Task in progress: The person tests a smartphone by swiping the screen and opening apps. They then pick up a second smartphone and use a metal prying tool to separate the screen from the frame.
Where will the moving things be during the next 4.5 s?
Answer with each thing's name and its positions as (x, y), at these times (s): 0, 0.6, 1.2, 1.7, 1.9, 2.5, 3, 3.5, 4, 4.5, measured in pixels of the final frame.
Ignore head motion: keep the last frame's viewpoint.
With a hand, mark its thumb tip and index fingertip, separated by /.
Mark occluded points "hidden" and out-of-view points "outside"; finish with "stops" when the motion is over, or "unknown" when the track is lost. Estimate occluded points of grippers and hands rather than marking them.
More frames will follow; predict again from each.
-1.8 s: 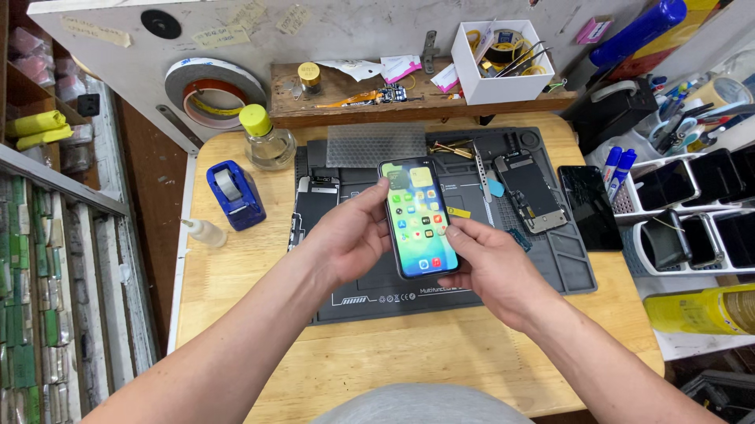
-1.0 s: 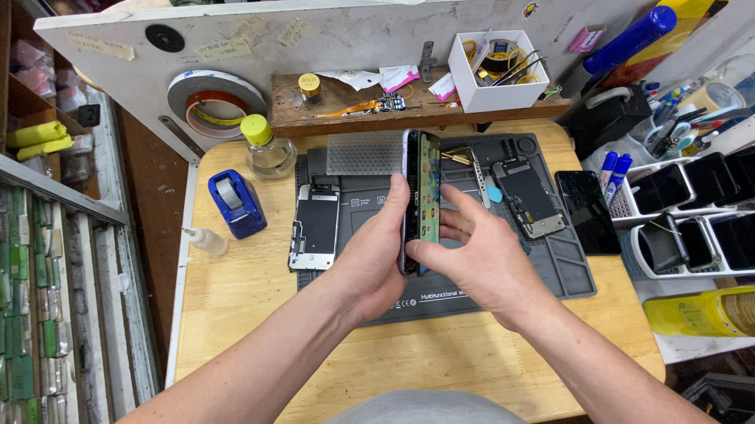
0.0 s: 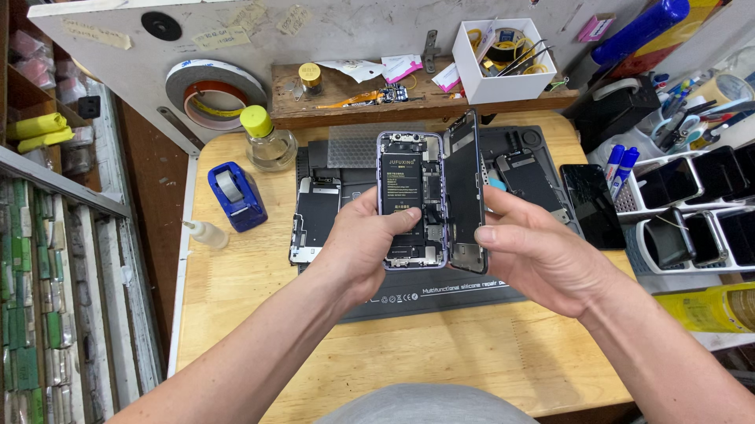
lavender iPhone with loose screen: (412, 200) (417, 203) (425, 200) (431, 206) (440, 207) (448, 201) (432, 198) (426, 183) stops
left hand: (416, 211)/(421, 198) (393, 175)/(433, 194) (390, 184)/(437, 190) (389, 173)/(439, 176) (395, 172)/(445, 178) (433, 169)/(451, 167) (424, 151)/(440, 124) (413, 133)/(424, 115) (408, 131)/(414, 120) (405, 128)/(412, 125)
right hand: (479, 232)/(445, 189) (447, 241)/(466, 180) (414, 254)/(465, 170) (459, 207)/(477, 162) (472, 198)/(474, 160) (431, 224)/(445, 170) (464, 203)/(424, 186) (500, 177)/(444, 174) (505, 175)/(456, 176) (475, 200)/(451, 192)

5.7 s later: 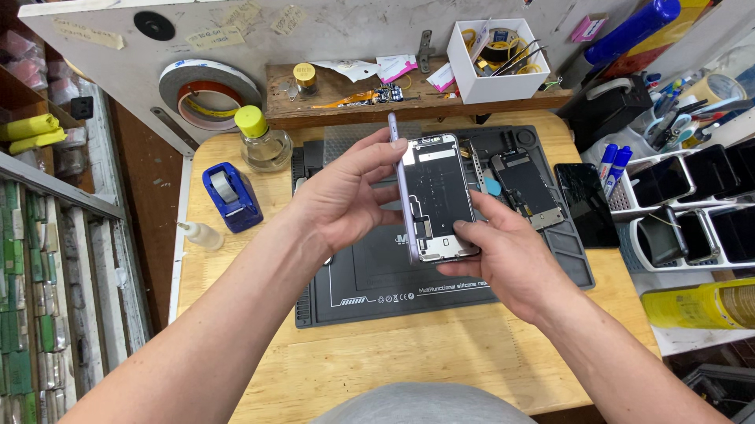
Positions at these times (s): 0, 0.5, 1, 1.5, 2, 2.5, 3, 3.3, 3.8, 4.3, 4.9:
lavender iPhone with loose screen: (415, 194) (415, 196) (403, 188) (412, 210) (421, 215) (429, 220) (420, 212) (419, 209) (420, 212) (421, 210) (414, 206)
left hand: (399, 148)/(404, 127) (411, 158)/(398, 137) (399, 157)/(404, 148) (363, 162)/(415, 168) (370, 160)/(430, 168) (381, 163)/(431, 170) (374, 157)/(421, 165) (373, 153)/(424, 164) (373, 154)/(427, 163) (377, 153)/(434, 163) (369, 153)/(422, 162)
right hand: (459, 222)/(447, 194) (435, 212)/(427, 182) (414, 236)/(416, 191) (447, 220)/(453, 184) (451, 229)/(449, 195) (452, 199)/(454, 157) (459, 212)/(453, 187) (455, 226)/(441, 200) (445, 227)/(453, 174) (445, 231)/(456, 177) (442, 235)/(445, 187)

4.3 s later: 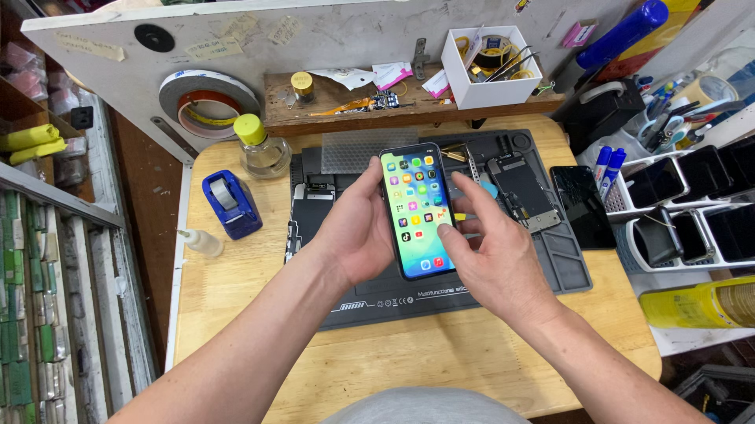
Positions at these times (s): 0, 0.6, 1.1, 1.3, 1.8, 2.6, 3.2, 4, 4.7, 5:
lavender iPhone with loose screen: (420, 212) (412, 208) (410, 206) (412, 211) (433, 215) (309, 247) (238, 281) (253, 289) stops
dark purple Oppo smartphone: (583, 207) (583, 207) (583, 207) (583, 207) (583, 207) (583, 207) (583, 207) (581, 198) (624, 148) (465, 225)
left hand: (376, 157)/(431, 165) (368, 156)/(420, 165) (365, 157)/(408, 162) (373, 155)/(418, 167) (394, 163)/(442, 173) (299, 234)/(309, 221) (258, 284)/(215, 245) (387, 252)/(378, 237) (427, 216)/(421, 224) (432, 205)/(441, 213)
right hand: (444, 232)/(454, 179) (440, 236)/(443, 189) (436, 238)/(442, 207) (433, 233)/(448, 195) (411, 245)/(453, 188) (364, 248)/(377, 212) (295, 267)/(297, 197) (584, 222)/(605, 210) (620, 183)/(639, 172) (505, 250)/(498, 224)

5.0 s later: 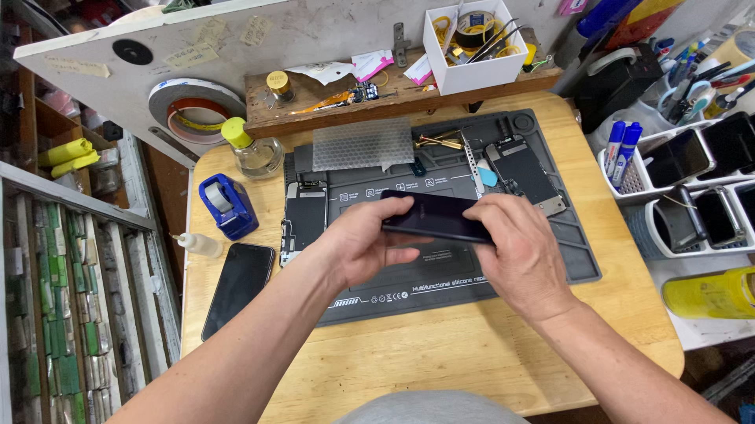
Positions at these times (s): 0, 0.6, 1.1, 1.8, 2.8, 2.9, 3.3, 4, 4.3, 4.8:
dark purple Oppo smartphone: (439, 218) (396, 236) (395, 238) (418, 212) (390, 247) (392, 243) (377, 232) (370, 243) stops
left hand: (405, 198)/(419, 206) (378, 226)/(379, 225) (374, 220)/(375, 223) (397, 199)/(384, 197) (412, 233)/(412, 241) (418, 245)/(398, 223) (360, 177)/(346, 176) (255, 95)/(250, 98) (252, 94)/(245, 102) (249, 106)/(250, 98)
right hand: (484, 244)/(474, 216) (504, 228)/(514, 220) (515, 239)/(532, 230) (418, 232)/(425, 218) (423, 218)/(423, 200) (425, 222)/(426, 201) (412, 224)/(418, 198) (381, 218)/(382, 209) (388, 223)/(388, 214) (396, 225)/(395, 217)

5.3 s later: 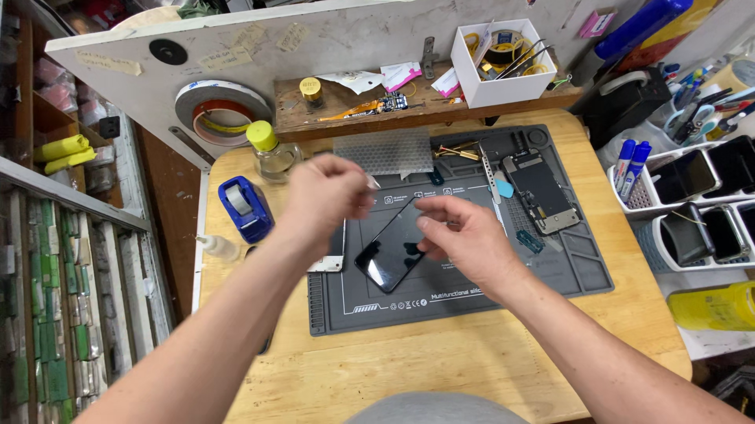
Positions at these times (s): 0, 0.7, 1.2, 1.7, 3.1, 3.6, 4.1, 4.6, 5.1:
dark purple Oppo smartphone: (395, 245) (415, 239) (429, 243) (416, 233) (426, 248) (403, 244) (419, 232) (401, 234) (417, 274)
small metal SIM ejector pin: (373, 183) (479, 214) hidden hidden (459, 196) (456, 214) (454, 225) (469, 249) hidden
left hand: (363, 179)/(363, 179) (420, 257)/(408, 213) (428, 231)/(431, 211) (416, 209)/(446, 216) (461, 251)/(418, 200) (442, 247)/(395, 203) (435, 263)/(399, 189) (418, 253)/(382, 193) (420, 255)/(415, 259)
right hand: (423, 228)/(416, 209) (482, 219)/(478, 218) (470, 203)/(462, 203) (489, 188)/(478, 175) (467, 189)/(468, 191) (477, 202)/(469, 196) (456, 221)/(454, 226) (470, 238)/(471, 244) (471, 230)/(467, 235)

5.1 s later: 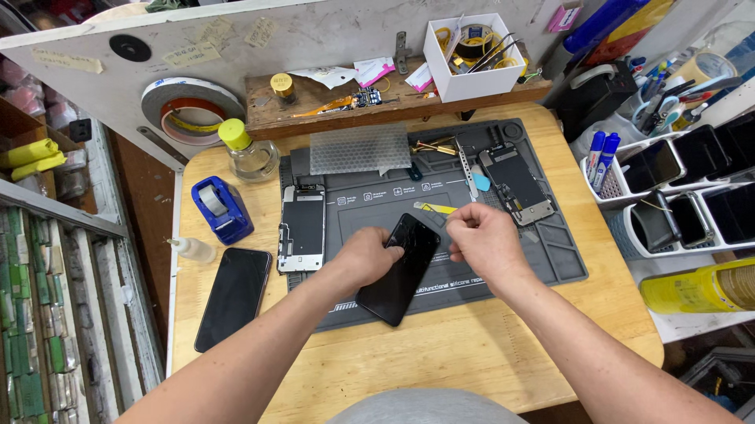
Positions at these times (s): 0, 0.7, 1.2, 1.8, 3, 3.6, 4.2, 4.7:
dark purple Oppo smartphone: (399, 269) (395, 269) (399, 269) (428, 237) (436, 250) (441, 246) (437, 241) (434, 245)
left hand: (401, 250)/(396, 253) (361, 184)/(363, 180) (418, 276)/(379, 239) (421, 246)/(424, 227) (438, 237)/(426, 246) (439, 236)/(426, 246) (441, 223)/(431, 229) (450, 228)/(426, 238)
right hand: (450, 222)/(446, 228) (481, 244)/(480, 239) (493, 247)/(496, 247) (486, 260)/(498, 248) (449, 240)/(452, 239) (448, 238)/(449, 235) (453, 237)/(452, 237) (430, 174)/(429, 183)

